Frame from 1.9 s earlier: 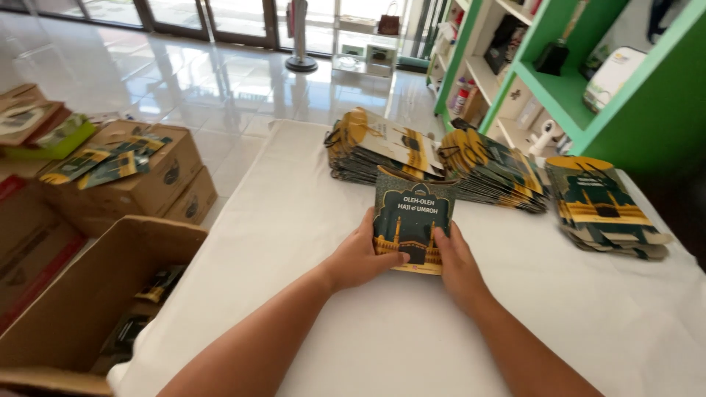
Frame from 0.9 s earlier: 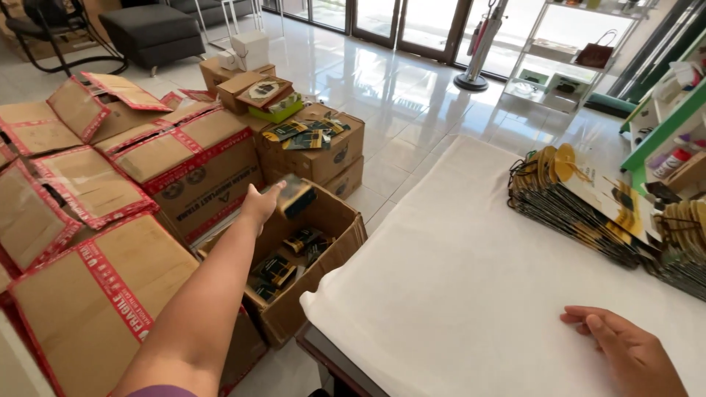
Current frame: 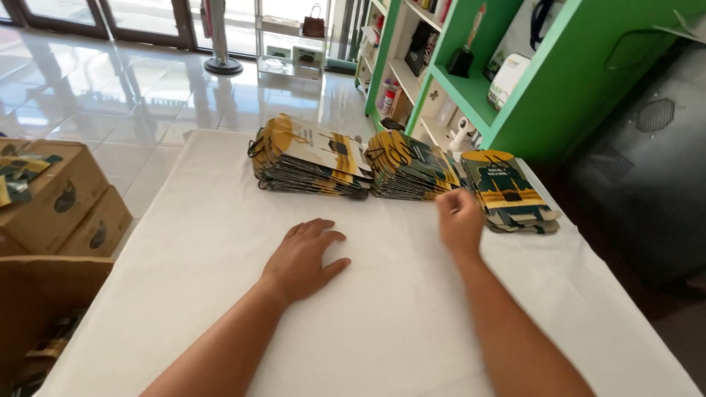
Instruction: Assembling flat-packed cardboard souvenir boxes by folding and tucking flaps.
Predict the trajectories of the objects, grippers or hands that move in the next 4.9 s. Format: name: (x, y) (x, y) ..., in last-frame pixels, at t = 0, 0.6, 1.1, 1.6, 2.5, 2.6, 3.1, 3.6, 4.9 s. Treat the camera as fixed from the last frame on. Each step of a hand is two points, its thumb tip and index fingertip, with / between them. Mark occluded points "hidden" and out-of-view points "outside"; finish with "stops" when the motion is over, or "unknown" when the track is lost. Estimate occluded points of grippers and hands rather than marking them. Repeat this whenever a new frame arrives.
green and gold souvenir box: (504, 186) (504, 157) (565, 57) (294, 231) (297, 210) (303, 215) (305, 226) (278, 246) (260, 269)
left hand: (344, 260)/(342, 240) (337, 259)/(336, 240) (314, 226)/(321, 220) (297, 212)/(304, 216) (301, 213)/(301, 203) (305, 214)/(305, 202) (312, 221)/(311, 207) (334, 259)/(301, 186) (328, 248)/(327, 215)
right hand: (441, 198)/(441, 203) (509, 180)/(514, 162) (580, 114)/(568, 99) (346, 244)/(342, 231) (353, 219)/(341, 217) (356, 219)/(352, 204) (353, 227)/(358, 193) (330, 246)/(331, 192) (353, 231)/(349, 210)

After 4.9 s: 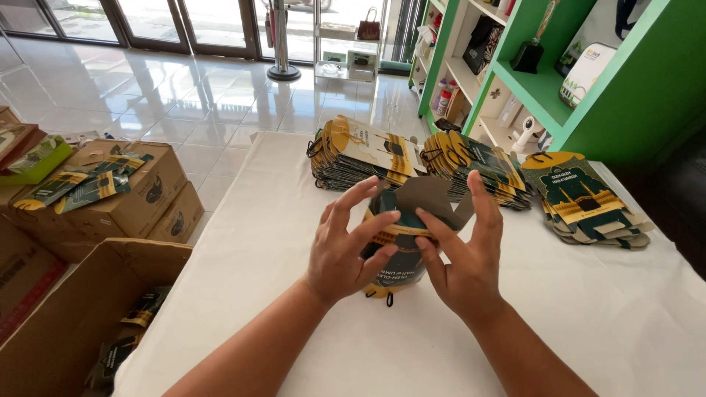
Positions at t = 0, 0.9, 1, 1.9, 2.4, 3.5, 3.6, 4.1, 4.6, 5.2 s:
green and gold souvenir box: (399, 243) (403, 243) (403, 243) (409, 238) (410, 239) (412, 238) (412, 238) (403, 236) (414, 227) (401, 224)
left hand: (395, 249)/(399, 217) (372, 228)/(377, 229) (371, 227)/(376, 227) (415, 264)/(413, 228) (396, 253)/(400, 228) (395, 250)/(403, 246) (396, 250)/(402, 246) (373, 232)/(366, 184) (409, 261)/(419, 243) (416, 269)/(414, 233)
right hand: (421, 236)/(419, 215) (444, 227)/(433, 221) (445, 227)/(433, 220) (420, 263)/(434, 231) (424, 250)/(419, 238) (414, 252)/(427, 249) (417, 253)/(428, 249) (442, 242)/(447, 225) (447, 226)/(434, 202) (418, 253)/(423, 241)

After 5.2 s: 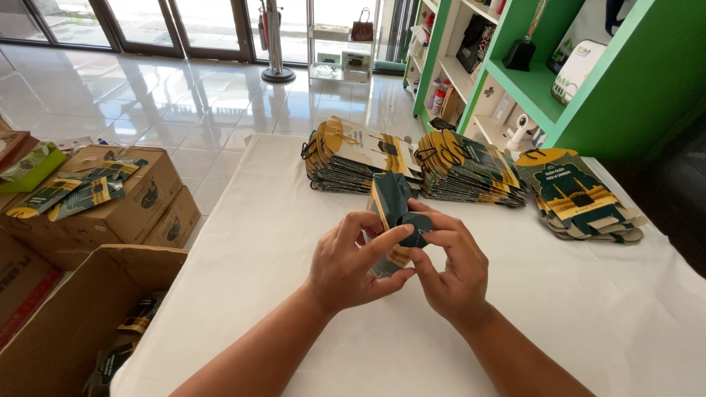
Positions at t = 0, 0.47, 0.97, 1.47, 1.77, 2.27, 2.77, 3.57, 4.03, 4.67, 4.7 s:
green and gold souvenir box: (394, 222) (392, 218) (393, 218) (387, 218) (398, 219) (402, 223) (407, 234) stops
left hand: (410, 267)/(407, 230) (405, 260)/(398, 228) (398, 255)/(397, 245) (400, 258)/(397, 248) (402, 252)/(372, 231) (384, 237)/(376, 216) (398, 258)/(377, 240) stops
right hand: (411, 250)/(416, 238) (408, 246)/(408, 231) (410, 249)/(405, 243) (409, 249)/(405, 244) (411, 284)/(388, 245) (437, 220)/(426, 212) (398, 241)/(407, 234) (405, 243)/(414, 242) (408, 246)/(415, 243) (409, 244)/(418, 251) (409, 243)/(418, 251)

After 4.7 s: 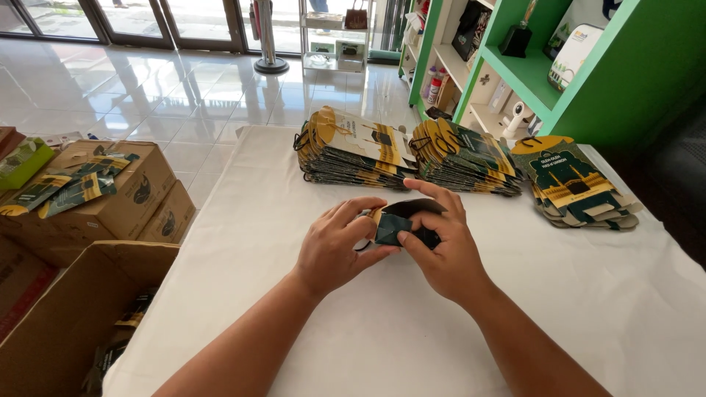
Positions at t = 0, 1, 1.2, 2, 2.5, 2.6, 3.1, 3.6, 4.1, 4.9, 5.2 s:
green and gold souvenir box: (404, 225) (385, 218) (389, 216) (381, 210) (379, 205) (392, 199) (393, 205) (391, 201) (398, 226) (380, 214) (381, 216)
left hand: (394, 248)/(372, 238) (386, 227)/(389, 201) (392, 228)/(396, 206) (389, 226)/(389, 217) (387, 217)/(386, 206) (385, 225)/(377, 189) (368, 219)/(367, 199) (394, 244)/(366, 197) (405, 271)/(399, 228) (390, 256)/(381, 211) (393, 257)/(378, 216)
right hand: (403, 235)/(413, 242) (402, 232)/(394, 207) (405, 226)/(404, 207) (399, 235)/(404, 193) (402, 228)/(401, 205) (415, 220)/(417, 197) (418, 225)/(432, 190) (401, 233)/(414, 201) (417, 238)/(421, 177) (401, 239)/(405, 185) (400, 241)/(404, 189)

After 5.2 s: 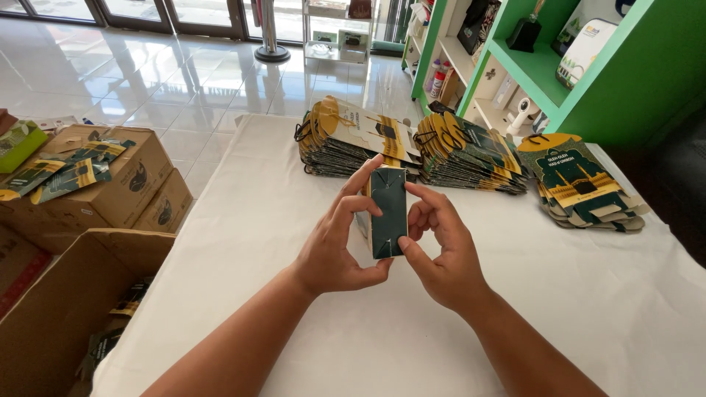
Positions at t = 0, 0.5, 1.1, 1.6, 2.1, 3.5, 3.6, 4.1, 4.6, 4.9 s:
green and gold souvenir box: (385, 213) (397, 225) (403, 227) (402, 229) (402, 225) (402, 232) (402, 231) (402, 232) (392, 215) (398, 165)
left hand: (397, 256)/(383, 213) (400, 271)/(394, 231) (404, 270)/(394, 230) (405, 274)/(398, 233) (408, 264)/(399, 226) (387, 251)/(381, 209) (389, 251)/(383, 206) (389, 257)/(382, 231) (385, 231)/(373, 196) (366, 209)/(346, 177)
right hand: (404, 239)/(410, 185) (400, 238)/(407, 198) (414, 219)/(434, 206) (415, 221)/(419, 209) (406, 229)/(422, 193) (426, 251)/(428, 217) (425, 251)/(426, 220) (429, 251)/(422, 240) (436, 237)/(463, 190) (479, 188)/(501, 174)

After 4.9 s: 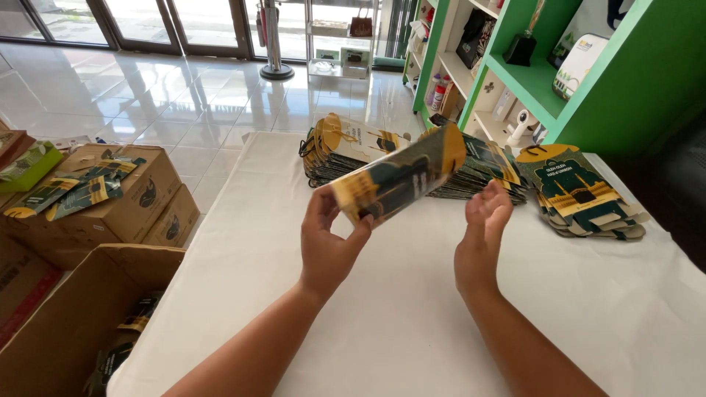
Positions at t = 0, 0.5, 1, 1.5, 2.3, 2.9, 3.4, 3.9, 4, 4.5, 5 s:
green and gold souvenir box: (397, 178) (408, 218) (395, 228) (396, 231) (396, 229) (392, 228) (396, 236) (391, 235) (392, 236) (393, 236) (388, 243)
left hand: (368, 220)/(348, 190) (392, 235)/(366, 187) (403, 265)/(372, 191) (404, 271)/(381, 193) (395, 264)/(370, 194) (398, 268)/(366, 193) (390, 245)/(389, 214) (381, 236)/(373, 217) (376, 232)/(372, 217) (373, 229)/(370, 215) (363, 217)/(346, 200)
right hand: (477, 198)/(498, 184) (417, 223)/(433, 193) (441, 230)/(434, 185) (427, 243)/(423, 253) (479, 121)/(484, 119) (418, 216)/(421, 181) (411, 235)/(404, 206) (414, 238)/(409, 213) (422, 235)/(420, 210) (422, 233)/(422, 206) (411, 252)/(442, 205)

